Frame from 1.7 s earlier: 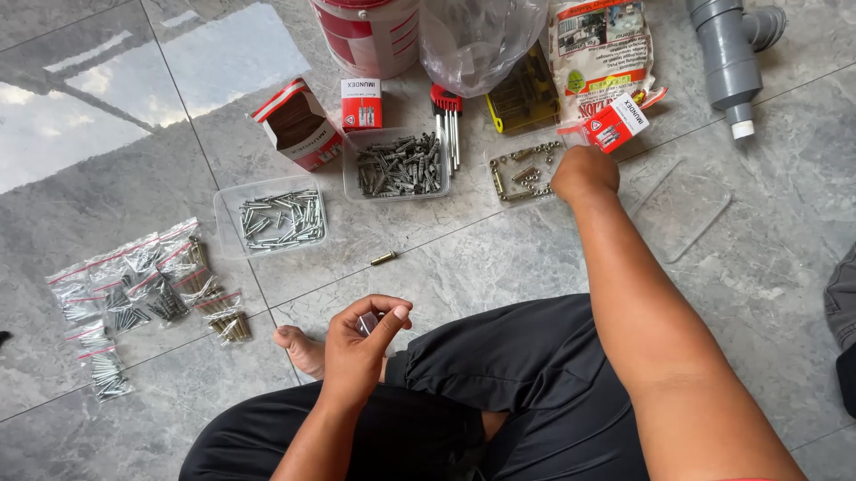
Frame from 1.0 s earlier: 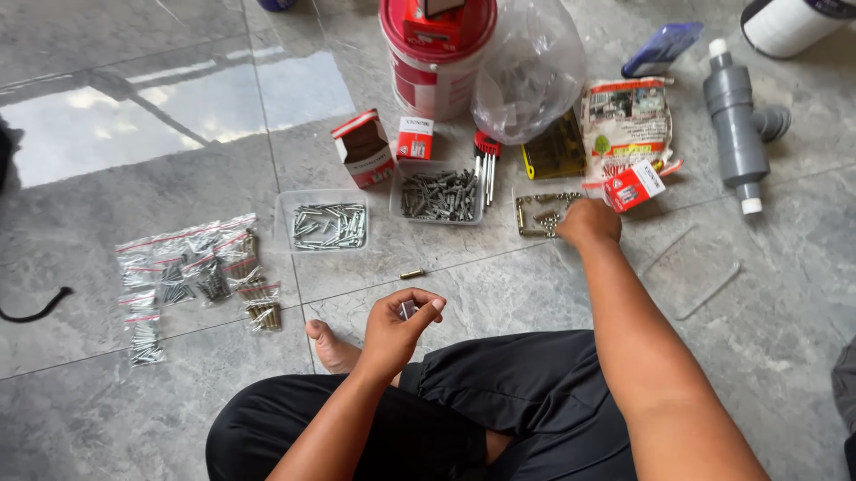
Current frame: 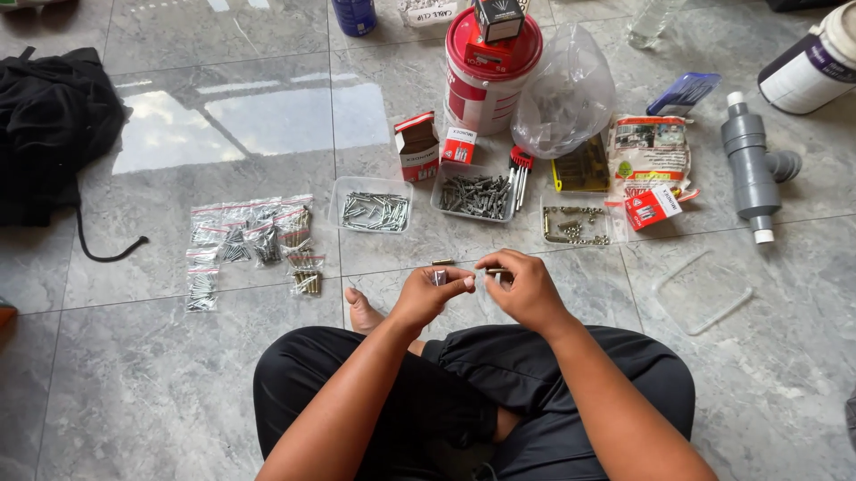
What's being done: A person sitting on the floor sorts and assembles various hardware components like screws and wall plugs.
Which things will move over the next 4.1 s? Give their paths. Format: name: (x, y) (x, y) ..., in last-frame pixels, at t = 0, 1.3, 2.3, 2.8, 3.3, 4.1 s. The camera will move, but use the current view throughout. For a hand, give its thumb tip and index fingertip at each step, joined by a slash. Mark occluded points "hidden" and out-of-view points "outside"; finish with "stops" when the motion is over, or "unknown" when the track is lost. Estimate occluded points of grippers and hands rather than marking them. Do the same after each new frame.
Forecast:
brass anchor bolt: (496, 271) (481, 274) (477, 277) (481, 272) (479, 269) (473, 266)
left hand: (474, 285)/(470, 280) (479, 285)/(470, 273) (472, 288)/(466, 276) (472, 285)/(464, 272) (474, 283)/(463, 270) (474, 274)/(463, 263)
right hand: (487, 279)/(477, 271) (484, 278)/(470, 277) (487, 270)/(479, 276) (486, 271)/(478, 265) (489, 267)/(474, 264) (488, 256)/(485, 282)

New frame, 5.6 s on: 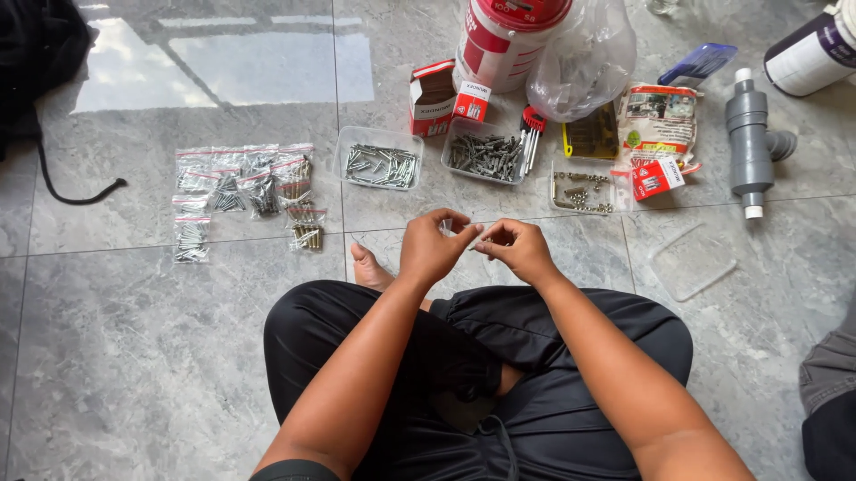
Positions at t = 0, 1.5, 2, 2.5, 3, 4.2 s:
small clear zip bag with red strip: (448, 228) (446, 226) (439, 219) (427, 201) (429, 202) (464, 208)
brass anchor bolt: (481, 239) hidden hidden (453, 225) (455, 223) hidden
left hand: (476, 231)/(466, 226) (472, 220)/(467, 218) (466, 214)/(463, 211) (449, 180)/(455, 181) (451, 183)/(454, 185) (461, 196)/(469, 183)
right hand: (481, 249)/(482, 238) (449, 246)/(451, 244) (457, 237)/(452, 238) (460, 232)/(457, 227) (454, 232)/(457, 224) (475, 210)/(465, 203)

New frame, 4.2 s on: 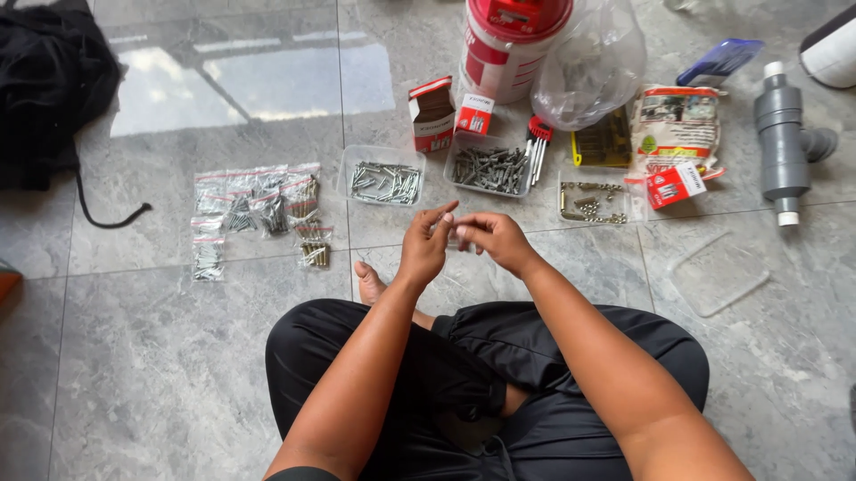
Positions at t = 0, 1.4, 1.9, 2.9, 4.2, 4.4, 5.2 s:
small clear zip bag with red strip: (451, 230) (478, 254) (471, 248) (477, 273) (447, 224) stops
brass anchor bolt: (443, 236) (443, 236) (443, 236) (443, 236) hidden hidden (470, 213)
brass anchor bolt: hidden hidden hidden (457, 254) (465, 240) (466, 236) (472, 219)
left hand: (447, 218)/(456, 204) (479, 267)/(470, 263) (477, 270)/(475, 246) (473, 285)/(479, 280) (443, 220)/(457, 227) (446, 221)/(460, 227) (447, 230)/(448, 233)
right hand: (461, 232)/(452, 224) (482, 259)/(488, 246) (484, 260)/(483, 246) (495, 270)/(484, 278) (474, 248)/(469, 228) (465, 255)/(464, 246) (478, 225)/(476, 214)

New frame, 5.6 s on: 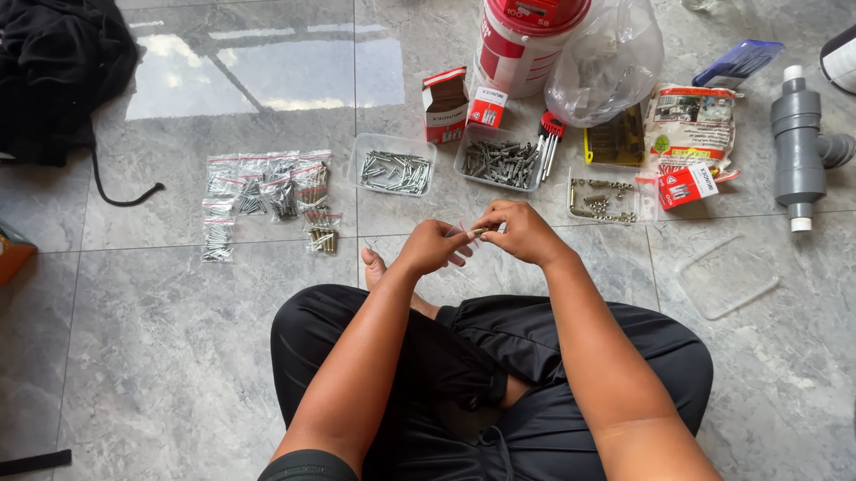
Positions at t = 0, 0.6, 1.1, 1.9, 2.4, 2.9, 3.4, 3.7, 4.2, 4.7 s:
small clear zip bag with red strip: (467, 237) (470, 233) (469, 230) (462, 222) (459, 222) (466, 223) (464, 218) (468, 218) (469, 216) (473, 210)
left hand: (470, 238)/(467, 243) (472, 223)/(481, 238) (470, 213)/(484, 210) (476, 235)/(478, 212) (484, 235)/(474, 224) (477, 228)/(482, 221) (478, 224)/(479, 218) (474, 233)/(480, 211) (480, 234)/(480, 210) (476, 224)/(476, 208)
right hand: (485, 239)/(476, 229) (482, 222)/(479, 222) (483, 233)/(487, 223) (479, 227)/(484, 217) (472, 226)/(477, 222) (478, 214)/(480, 211) (485, 210)/(486, 205) (482, 208)/(482, 208) (480, 207)/(483, 206) (484, 204)/(488, 203)

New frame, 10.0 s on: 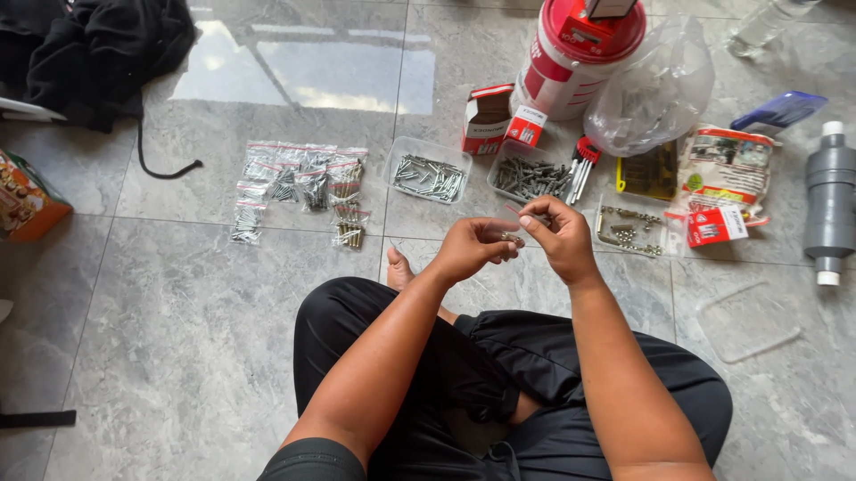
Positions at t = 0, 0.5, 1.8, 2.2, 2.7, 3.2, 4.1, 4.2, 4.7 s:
small clear zip bag with red strip: (508, 230) (495, 255) hidden hidden (444, 234) (424, 246) stops
left hand: (514, 247)/(517, 226) (494, 243)/(503, 231) (415, 221)/(412, 219) (408, 226)/(404, 226) (450, 241)/(421, 233) (459, 311)/(440, 290) (500, 357)/(477, 336) (498, 355)/(476, 334) (500, 326)/(484, 315)
right hand: (519, 220)/(519, 216) (589, 339)/(593, 325) (512, 337)/(511, 320) (514, 336)/(512, 319) (512, 338)/(512, 320) (508, 332)/(509, 315) (496, 355)/(511, 342) (500, 353)/(514, 341) (516, 303)/(519, 302)

